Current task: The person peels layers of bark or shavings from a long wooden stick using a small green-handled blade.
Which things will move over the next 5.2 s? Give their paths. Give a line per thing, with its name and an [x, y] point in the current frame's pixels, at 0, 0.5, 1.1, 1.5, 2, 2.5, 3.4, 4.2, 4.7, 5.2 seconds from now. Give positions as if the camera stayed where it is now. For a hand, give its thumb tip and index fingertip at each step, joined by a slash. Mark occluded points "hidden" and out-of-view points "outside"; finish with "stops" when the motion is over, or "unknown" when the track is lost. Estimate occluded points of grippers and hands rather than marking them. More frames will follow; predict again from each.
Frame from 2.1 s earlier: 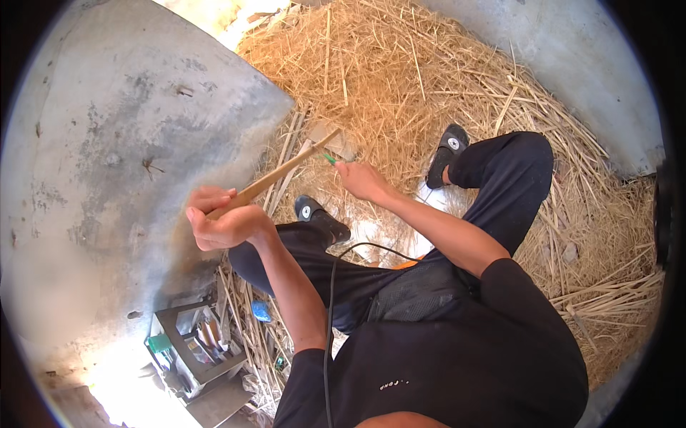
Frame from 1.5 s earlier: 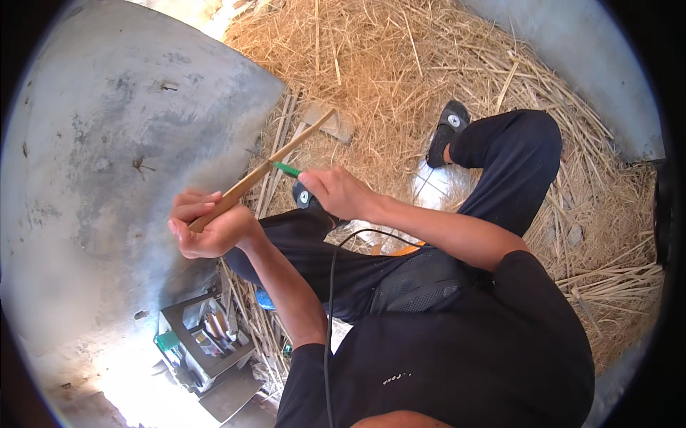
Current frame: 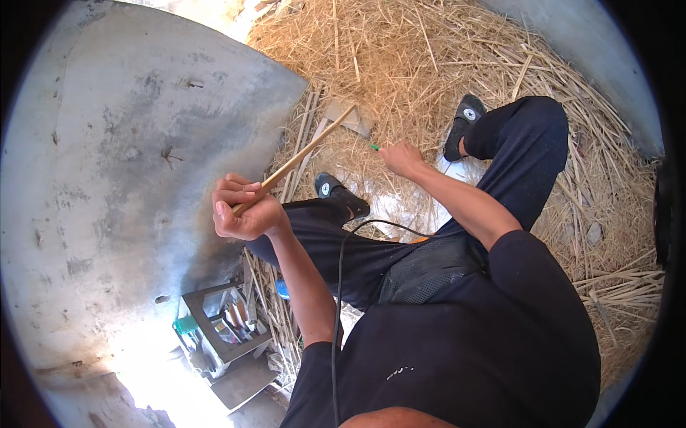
long wooden stick: [293, 164] [300, 157] [298, 151] [290, 150] [292, 148] [302, 148] [295, 150] [290, 151] stops
green-handled utility knife: [375, 148] [343, 150] [337, 157] [329, 157] [333, 150] [340, 145] [337, 148] [338, 141] [333, 149] [344, 133]
left hand: [217, 202]/[246, 202] [228, 202]/[256, 199] [215, 200]/[245, 198] [202, 196]/[232, 194] [215, 187]/[245, 189] [229, 187]/[261, 187] [218, 200]/[248, 198] [213, 196]/[243, 194] [210, 195]/[241, 193] [202, 191]/[232, 190]
right hand: [382, 152]/[389, 157] [352, 154]/[363, 170] [346, 161]/[353, 170] [340, 161]/[351, 172] [343, 156]/[357, 169] [352, 151]/[362, 167] [348, 151]/[356, 164] [345, 147]/[357, 163] [342, 155]/[355, 170] [351, 136]/[365, 151]

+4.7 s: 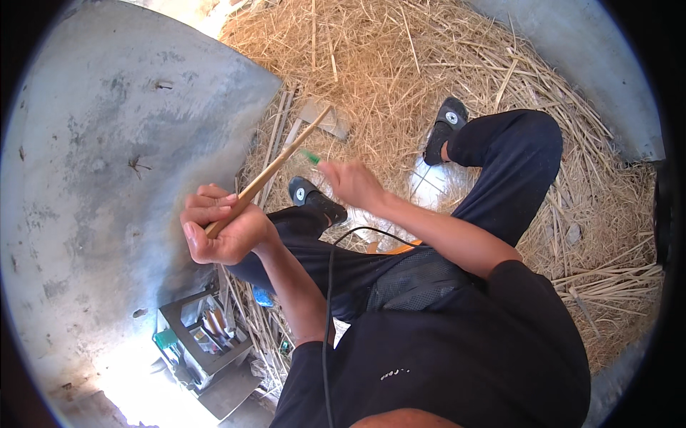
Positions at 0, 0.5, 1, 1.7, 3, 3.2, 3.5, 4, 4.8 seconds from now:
long wooden stick: [271, 169] [266, 169] [265, 169] [252, 177] [262, 185] [266, 182] [271, 178] [265, 180] [285, 173]
green-handled utility knife: [312, 157] [323, 139] [308, 138] [309, 156] [309, 169] [335, 142] [329, 135] [362, 125] [358, 125]
left hand: [183, 227]/[218, 221] [173, 222]/[207, 217] [175, 222]/[211, 216] [166, 238]/[197, 230] [213, 240]/[236, 228] [222, 247]/[242, 233] [233, 253]/[247, 233] [232, 256]/[244, 238] [269, 265]/[266, 241]
right hand: [323, 165]/[335, 180] [331, 142]/[345, 158] [324, 143]/[333, 157] [308, 167]/[318, 165] [320, 176]/[339, 176] [332, 153]/[349, 154] [322, 146]/[344, 146] [358, 135]/[368, 133] [347, 133]/[356, 134]

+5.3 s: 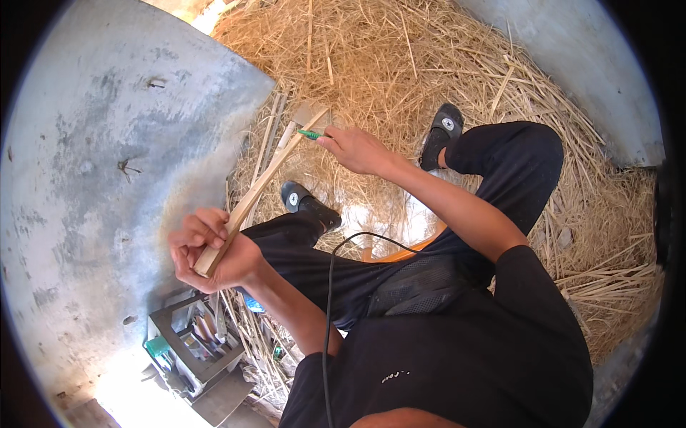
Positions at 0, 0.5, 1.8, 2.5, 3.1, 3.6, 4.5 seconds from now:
long wooden stick: [264, 180] [279, 176] [277, 193] [264, 211] [268, 211] [262, 211] [260, 216]
green-handled utility knife: [311, 135] [316, 140] [308, 164] [320, 154] [389, 159] [314, 157] [296, 160]
left hand: [169, 254]/[203, 246] [176, 272]/[250, 249] [214, 300]/[255, 268] [212, 281]/[244, 277] [214, 298]/[234, 287] [200, 288]/[229, 275] [209, 289]/[229, 281]
right hand: [322, 139]/[333, 141] [328, 147]/[340, 152] [325, 169]/[333, 174] [331, 149]/[337, 175] [384, 167]/[386, 161] [322, 161]/[334, 163] [328, 159]/[334, 160]

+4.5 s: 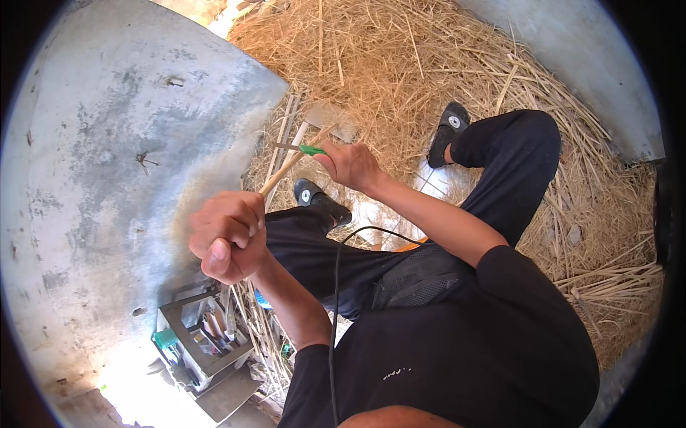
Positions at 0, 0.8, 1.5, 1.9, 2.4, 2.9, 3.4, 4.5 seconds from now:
long wooden stick: [273, 180] [264, 161] [267, 168] [272, 163] [267, 166] [270, 155] [267, 151] [283, 158]
green-handled utility knife: [311, 150] [324, 142] [349, 145] [327, 144] [314, 137] [317, 131] [314, 143] [343, 144]
left hand: [219, 241]/[238, 243] [161, 220]/[196, 226] [164, 232]/[203, 236] [165, 228]/[205, 232] [161, 238]/[201, 232] [166, 217]/[189, 195] [174, 171]/[175, 174] [170, 234]/[190, 224]
right hand: [341, 149]/[347, 152] [328, 146]/[337, 154] [349, 149]/[349, 150] [330, 149]/[339, 156] [320, 146]/[328, 153] [329, 138]/[331, 144] [324, 154]/[327, 158] [344, 147]/[351, 157]

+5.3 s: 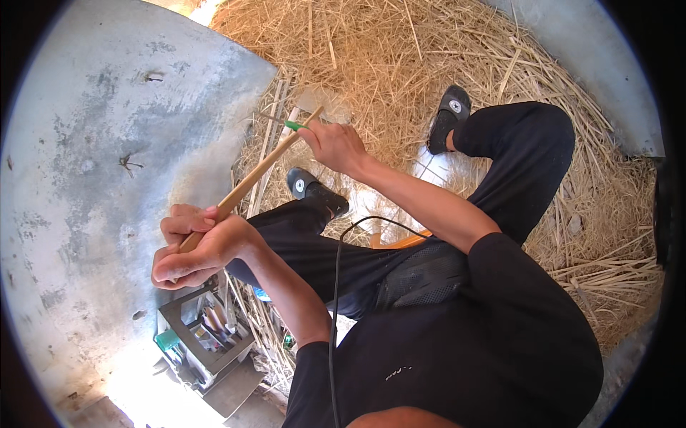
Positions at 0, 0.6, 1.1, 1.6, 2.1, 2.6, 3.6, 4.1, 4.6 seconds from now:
long wooden stick: [251, 180] [258, 169] [246, 175] [244, 184] [242, 180] [229, 191] [210, 169] [210, 182] [218, 180]
green-handled utility knife: [295, 126] [341, 129] [299, 123] [306, 129] [314, 127] [343, 109] [321, 124] [338, 132] [337, 123]
left hand: [144, 269]/[171, 247] [150, 276]/[173, 241] [147, 284]/[165, 250] [151, 285]/[168, 251] [147, 285]/[166, 250] [125, 300]/[145, 266] [101, 258]/[137, 216] [112, 270]/[145, 232] [113, 271]/[143, 240]
right hand: [311, 135]/[319, 137] [337, 133]/[345, 141] [308, 127]/[322, 141] [323, 133]/[328, 139] [333, 138]/[338, 141] [346, 114]/[356, 126] [323, 129]/[332, 135] [342, 139]/[350, 143] [338, 130]/[348, 136]

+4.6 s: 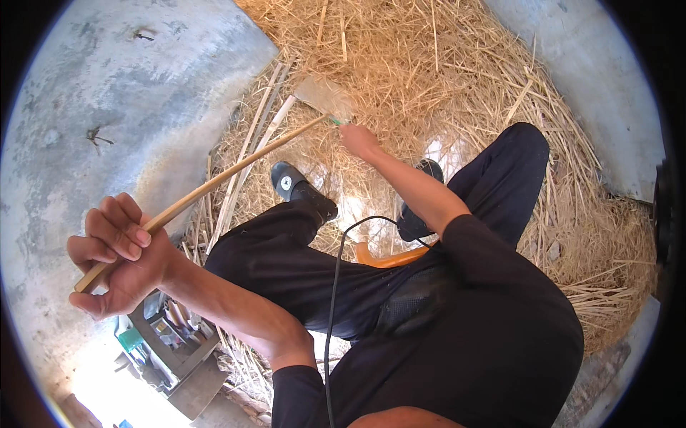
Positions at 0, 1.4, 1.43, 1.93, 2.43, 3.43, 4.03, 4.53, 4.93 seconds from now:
long wooden stick: [212, 184] [278, 82] [268, 65] [201, 139] [233, 161] [295, 251] [292, 271] [328, 277] [338, 282]
green-handled utility knife: [337, 122] [279, 52] [272, 51] [339, 134] [339, 117] [348, 235] [320, 253] [348, 210] [338, 231]
left hand: [74, 313]/[109, 266] [404, 290]/[402, 255] [393, 286]/[393, 248] [23, 230]/[30, 173] [65, 380]/[78, 330] [167, 348]/[179, 279] [215, 327]/[222, 316] [256, 333]/[267, 326] [274, 326]/[284, 319]
right hand: [337, 130]/[345, 137] [261, 87]/[278, 94] [261, 88]/[279, 91] [340, 143]/[339, 134] [344, 125]/[346, 105] [368, 261]/[374, 247] [338, 265]/[351, 250] [351, 243]/[363, 226] [356, 253]/[362, 233]

